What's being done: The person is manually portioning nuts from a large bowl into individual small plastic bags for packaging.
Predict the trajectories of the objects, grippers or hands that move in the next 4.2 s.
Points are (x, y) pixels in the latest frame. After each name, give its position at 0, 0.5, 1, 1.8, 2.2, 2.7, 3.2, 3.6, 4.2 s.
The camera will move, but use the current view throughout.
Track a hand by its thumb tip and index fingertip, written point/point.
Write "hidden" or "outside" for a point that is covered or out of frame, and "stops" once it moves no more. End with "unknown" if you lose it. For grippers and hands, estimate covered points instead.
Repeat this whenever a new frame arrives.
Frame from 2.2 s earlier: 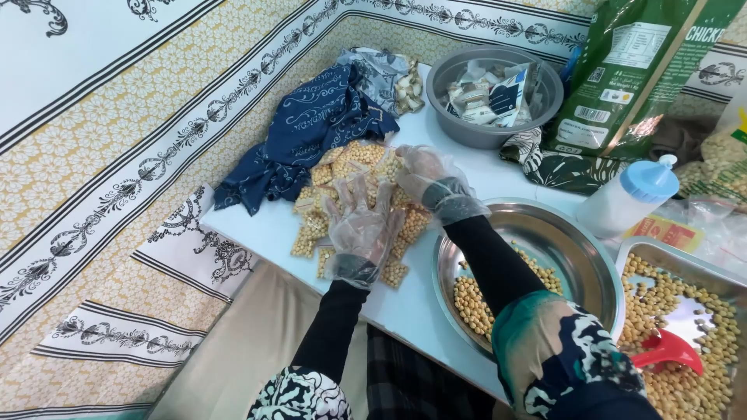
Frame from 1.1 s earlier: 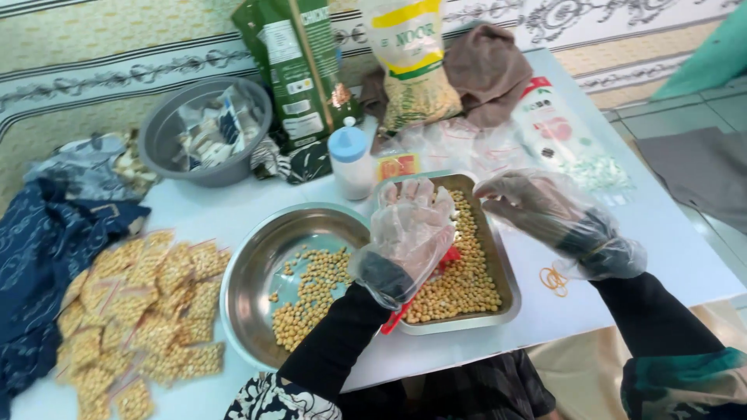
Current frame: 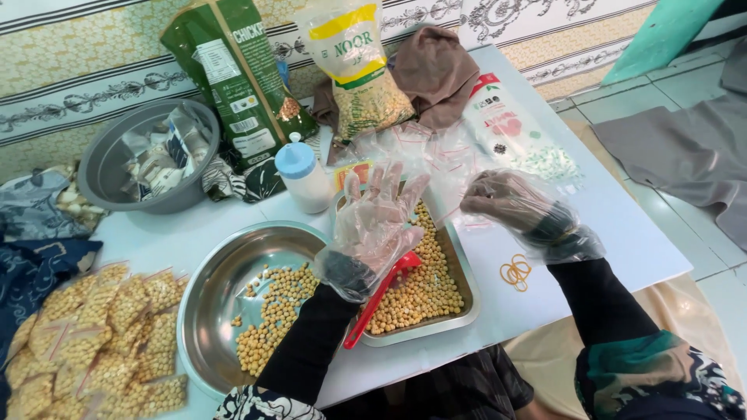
small clear zip bag: (455, 204) (337, 274) (245, 328) (222, 348) (171, 369) (114, 402) (161, 390) (161, 391) (168, 386)
left hand: (421, 234)/(423, 178) (348, 328)/(339, 257) (289, 347)/(257, 300) (257, 351)/(214, 319) (199, 375)/(166, 350) (138, 410)/(116, 382) (187, 391)/(154, 363) (187, 396)/(155, 370) (189, 387)/(163, 365)
right hand: (455, 208)/(462, 212) (332, 285)/(355, 277) (263, 330)/(244, 330) (223, 343)/(255, 343) (175, 353)/(198, 347) (183, 392)/(190, 364) (248, 391)/(241, 374) (196, 396)/(179, 369) (178, 400)/(163, 378)

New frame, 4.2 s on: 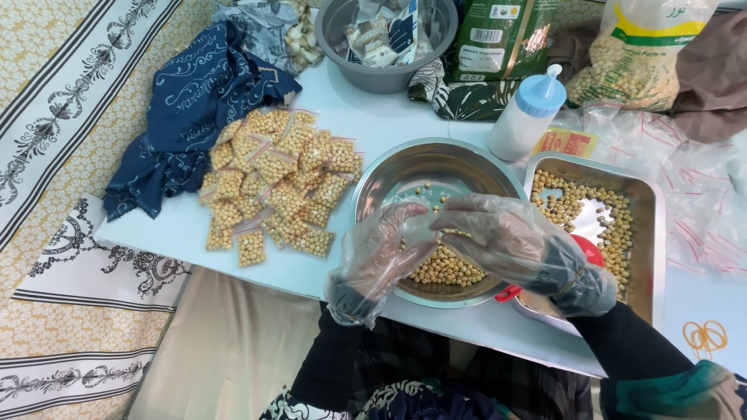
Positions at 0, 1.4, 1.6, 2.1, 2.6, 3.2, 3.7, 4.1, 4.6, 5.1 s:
small clear zip bag: (419, 230) (407, 223) (427, 233) (440, 241) (434, 242) (428, 243) (430, 244) (427, 243) stops
left hand: (435, 240)/(423, 210) (431, 232)/(416, 196) (438, 253)/(435, 212) (463, 259)/(449, 220) (463, 265)/(442, 223) (446, 261)/(435, 222) (442, 260)/(436, 225) (449, 257)/(435, 222) (447, 266)/(435, 227) (440, 264)/(423, 225)
right hand: (437, 246)/(429, 221) (446, 279)/(434, 255) (464, 270)/(453, 248) (460, 241)/(458, 226) (464, 250)/(461, 221) (453, 251)/(449, 238) (438, 244)/(431, 221) (445, 284)/(443, 256) (446, 247)/(447, 240) (440, 242)/(430, 232)

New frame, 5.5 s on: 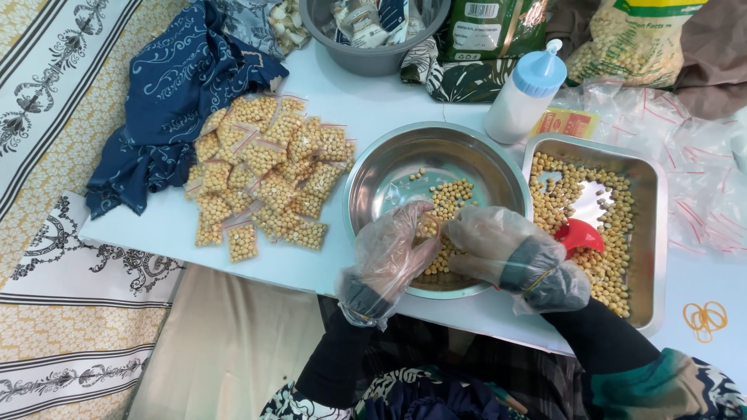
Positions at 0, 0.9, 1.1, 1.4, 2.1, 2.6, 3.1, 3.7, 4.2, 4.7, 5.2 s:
small clear zip bag: (426, 226) (424, 226) (425, 223) (449, 214) (462, 198) (464, 198) (461, 200) (452, 204) (452, 208) (451, 210) (456, 217)
left hand: (439, 239)/(430, 204) (441, 235)/(435, 207) (444, 240)/(435, 200) (468, 237)/(463, 211) (448, 218)/(453, 197) (456, 217)/(457, 198) (451, 211)/(455, 195) (442, 218)/(444, 205) (446, 216)/(442, 212) (453, 214)/(443, 220) (453, 209)/(448, 221)
right hand: (448, 263)/(448, 245) (421, 236)/(427, 221) (449, 229)/(439, 212) (471, 206)/(465, 193) (465, 222)/(457, 199) (475, 219)/(471, 203) (464, 214)/(463, 205) (469, 213)/(463, 205) (455, 214)/(461, 211) (460, 212)/(458, 212) (463, 205)/(459, 209)

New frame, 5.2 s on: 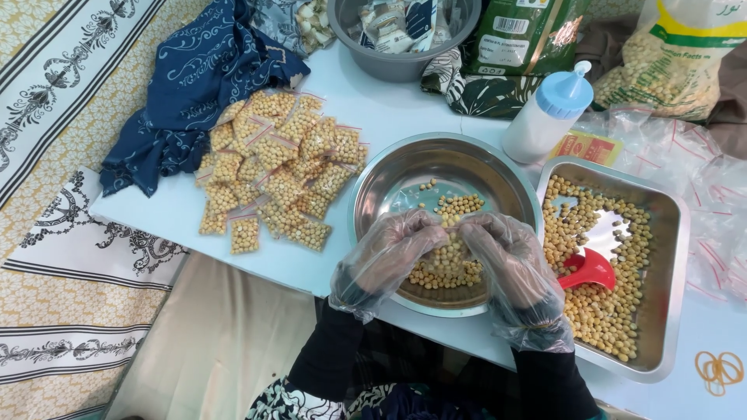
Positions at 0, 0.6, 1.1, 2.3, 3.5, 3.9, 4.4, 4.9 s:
left hand: (445, 233)/(440, 246) (449, 227)/(435, 241) (448, 227)/(438, 238) (436, 222)/(434, 232) (436, 224)/(435, 232) (438, 227)/(439, 231) (444, 231)/(442, 241) (456, 256)/(459, 240)
right hand: (458, 230)/(455, 232) (454, 231)/(452, 234) (441, 241)/(445, 239) (464, 230)/(461, 227) (461, 230)/(458, 234) (461, 235)/(457, 237) (454, 240)/(458, 242) (469, 220)/(463, 223)

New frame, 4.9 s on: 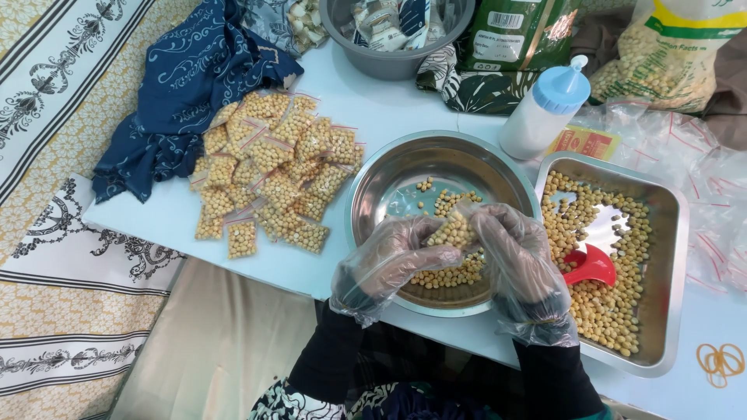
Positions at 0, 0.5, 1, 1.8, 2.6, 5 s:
small clear zip bag: (454, 230) (456, 235) (468, 235) (461, 231) (453, 214) (283, 166)
left hand: (455, 256)/(458, 240) (454, 253)/(455, 251) (443, 223)/(458, 244) (461, 257)/(456, 251) (438, 251)/(434, 252) (464, 238)/(461, 222)
right hand: (467, 219)/(462, 221) (459, 248)/(463, 226) (461, 249)/(467, 227) (465, 232)/(466, 225) (440, 231)/(444, 226) (483, 236)/(488, 223)

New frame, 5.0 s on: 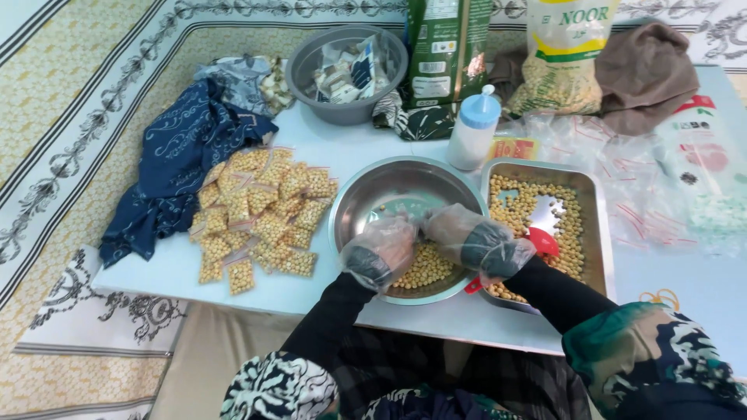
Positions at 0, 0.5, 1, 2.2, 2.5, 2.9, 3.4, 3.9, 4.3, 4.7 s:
small clear zip bag: hidden hidden (706, 208) (661, 186) (548, 201) (464, 218) (403, 224) (391, 232) (397, 235) (399, 240)
left hand: (406, 240)/(403, 229) (541, 228)/(531, 217) (680, 221)/(663, 213) (692, 213)/(674, 148) (576, 225)/(552, 170) (486, 219)/(467, 186) (429, 229)/(406, 196) (412, 242)/(390, 208) (405, 235)/(390, 209) (418, 249)/(401, 214)
right hand: (420, 235)/(423, 225) (547, 221)/(539, 204) (737, 216)/(736, 201) (665, 208)/(662, 198) (557, 236)/(561, 214) (497, 223)/(490, 209) (440, 218)/(440, 206) (410, 258)/(419, 245) (419, 238)/(414, 230) (400, 239)/(398, 223)

